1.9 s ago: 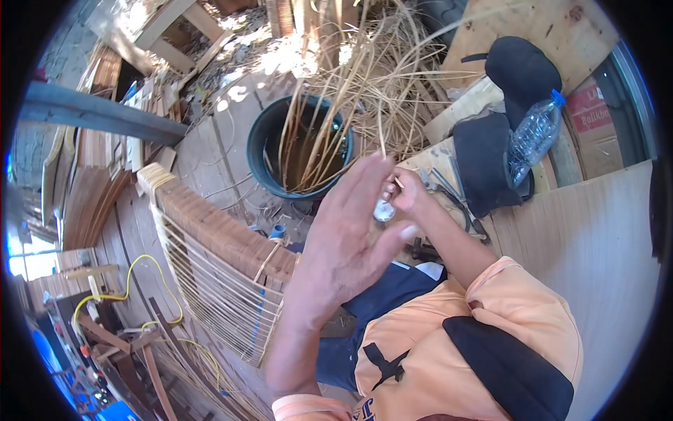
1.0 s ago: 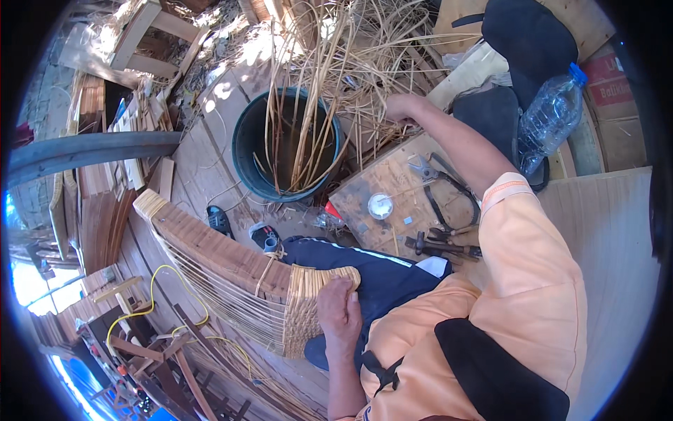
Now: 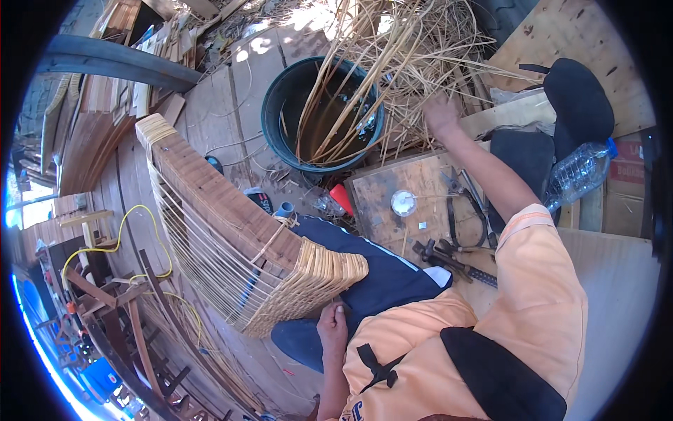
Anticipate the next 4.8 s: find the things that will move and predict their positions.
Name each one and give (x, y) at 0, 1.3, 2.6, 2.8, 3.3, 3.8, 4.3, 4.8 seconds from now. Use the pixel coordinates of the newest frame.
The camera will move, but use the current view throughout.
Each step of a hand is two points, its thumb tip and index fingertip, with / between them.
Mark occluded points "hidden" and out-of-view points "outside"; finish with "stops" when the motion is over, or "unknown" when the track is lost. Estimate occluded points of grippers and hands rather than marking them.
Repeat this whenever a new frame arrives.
long thin rattan strip: hidden (415, 162) (349, 238) (290, 309) (233, 285) (233, 264) (347, 174) (352, 195)
thick bent rattan strip: hidden hidden (336, 285) (265, 299) (202, 316) hidden hidden hidden
left hand: (339, 309)/(340, 303) (338, 301)/(339, 298) (243, 364)/(272, 368) (199, 377)/(229, 386) (161, 413)/(175, 418) outside (256, 183)/(289, 183) (332, 195)/(340, 193)
right hand: (430, 115)/(427, 105) (439, 174)/(436, 173) (397, 222)/(386, 184) (379, 217)/(368, 186) (355, 215)/(350, 198) (311, 117)/(293, 100) (344, 140)/(347, 132) (335, 152)/(332, 150)

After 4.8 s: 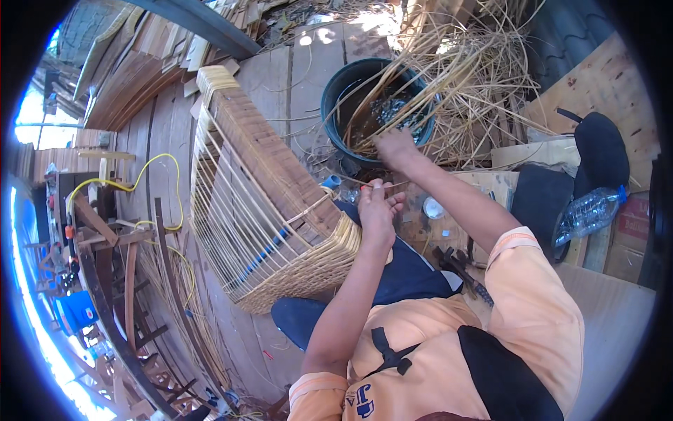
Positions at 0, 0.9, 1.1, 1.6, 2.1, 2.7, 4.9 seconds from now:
long thin rattan strip: (391, 186) (429, 149) (421, 156) (428, 164) (416, 164) (421, 195) (311, 388)
black-handled shears: (482, 227) (482, 227) (482, 227) (482, 227) (474, 230) (463, 284) hidden
left hand: (373, 182)/(380, 183) (425, 217)/(428, 193) (420, 224)/(427, 218) (425, 250)/(433, 243) (418, 250)/(425, 243) (418, 273)/(422, 268) (347, 390)/(346, 390)
right hand: (381, 146)/(379, 144) (472, 205)/(473, 190) (485, 218)/(485, 209) (480, 233)/(491, 219) (474, 227)/(491, 208) (472, 291)/(459, 268) (295, 271)/(287, 268)

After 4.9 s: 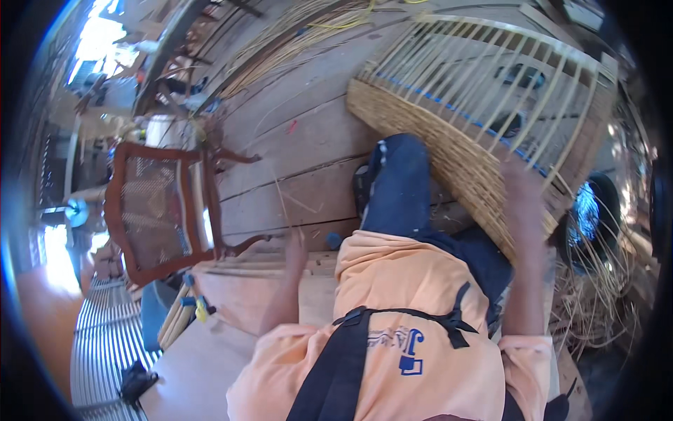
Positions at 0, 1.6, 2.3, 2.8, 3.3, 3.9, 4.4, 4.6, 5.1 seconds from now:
long thin rattan strip: (282, 200) (356, 170) (410, 199) (491, 246) (448, 213) (468, 224) (454, 215) (461, 207) (539, 232)
black-handled shears: hidden hidden (495, 336) (495, 336) (486, 327) (531, 304) (533, 291) (532, 288) (553, 265)
left hand: (297, 241)/(295, 239) (266, 123)/(265, 119) (218, 113)/(217, 109) (466, 235)/(466, 228) (488, 236)/(483, 231) (483, 236)/(476, 237) (490, 243)/(484, 238) (515, 258)/(507, 251) (531, 228)/(525, 221)
right hand: (510, 182)/(503, 168) (530, 293)/(531, 293) (540, 276)/(538, 272) (532, 268)/(534, 260) (471, 328)/(492, 325) (516, 295)/(514, 299) (515, 289)/(517, 285) (521, 289)/(523, 282) (537, 264)/(535, 264)

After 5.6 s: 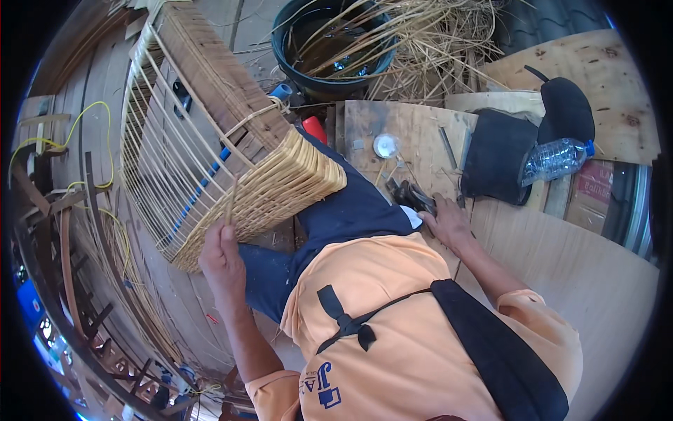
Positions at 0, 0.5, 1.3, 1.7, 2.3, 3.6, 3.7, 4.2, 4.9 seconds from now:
long thin rattan strip: (230, 208) (288, 225) (259, 157) (288, 211) (311, 235) (298, 260) (306, 242) (307, 253) (288, 271)
black-handled shears: (426, 202) (454, 222) stops
dark knife with wrapped handle: hidden (415, 204) (414, 194) (390, 209) (318, 261) (316, 245) (300, 257) (302, 274) (353, 206)
left hand: (233, 227)/(233, 219) (292, 243)/(293, 225) (245, 183)/(245, 170) (284, 227)/(291, 220) (304, 255)/(306, 252) (295, 289)/(296, 278) (298, 277)/(300, 267) (303, 291)/(301, 286) (281, 301)/(282, 299)
right hand: (420, 214)/(435, 201) (414, 204)/(413, 195) (418, 194)/(417, 177) (392, 199)/(376, 176) (319, 273)/(310, 250) (326, 264)/(309, 233) (308, 277)/(294, 254) (308, 290)/(300, 271) (361, 215)/(352, 191)

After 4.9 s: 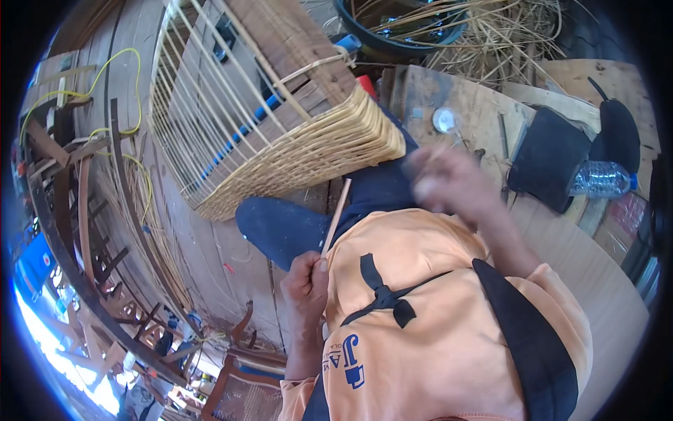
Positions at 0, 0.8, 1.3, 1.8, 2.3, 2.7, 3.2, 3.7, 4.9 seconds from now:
long thin rattan strip: (330, 234) (351, 223) (340, 227) (348, 184) (307, 118) (302, 126) (293, 133) (313, 109) (320, 150)
dark knife with wrapped handle: (426, 179) (360, 222) (433, 171) (398, 133) (376, 67) (363, 70) (361, 71) (373, 60) (474, 225)
left hand: (318, 265)/(320, 263) (343, 248)/(343, 240) (332, 251)/(331, 245) (339, 195)/(345, 198) (312, 119)/(297, 130) (307, 125)/(289, 145) (305, 121)/(287, 138) (305, 116)/(306, 120) (308, 172)/(312, 163)
right hand: (422, 188)/(415, 161) (357, 240)/(349, 221) (421, 161)/(418, 135) (376, 137)/(375, 134) (358, 75)/(360, 77) (347, 83)/(354, 84) (347, 86)/(354, 88) (358, 66)/(358, 67) (471, 177)/(471, 172)

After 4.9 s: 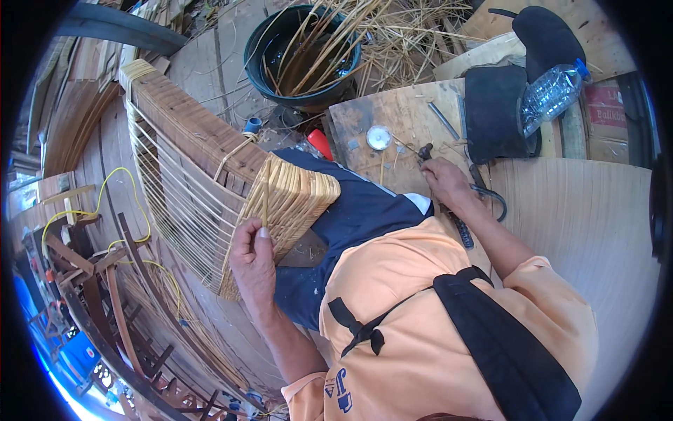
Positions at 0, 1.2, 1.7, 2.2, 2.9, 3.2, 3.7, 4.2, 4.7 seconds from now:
long thin rattan strip: (265, 210) (315, 233) (335, 225) (372, 160) (369, 142) (366, 145) (368, 144) (374, 146) (373, 146)
black-handled shears: (484, 196) (484, 196) (484, 196) (484, 196) (484, 196) (484, 196) (465, 193) (480, 201) hidden
dark knife with wrapped handle: (454, 216) (453, 204) (453, 204) (453, 204) (453, 204) (453, 204) (453, 204) (453, 204) (434, 177)
small dark hammer: (426, 156) (426, 156) (426, 156) (426, 156) (426, 156) (426, 156) (426, 156) (435, 160) (464, 152)
small round white glue cup: (379, 138) (379, 138) (396, 106) stops
left hand: (262, 230)/(263, 223) (315, 235)/(315, 232) (330, 232)/(330, 231) (384, 163)/(386, 169) (383, 149)/(384, 153) (378, 148)/(379, 150) (378, 153)/(378, 153) (383, 152)/(383, 153) (383, 151)/(383, 157)
right hand: (429, 174)/(427, 169) (395, 132)/(396, 114) (393, 116)/(397, 99) (389, 154)/(389, 151) (405, 149)/(403, 144) (453, 152)/(452, 150) (457, 186)/(458, 181) (443, 184)/(449, 176) (439, 174)/(444, 166)

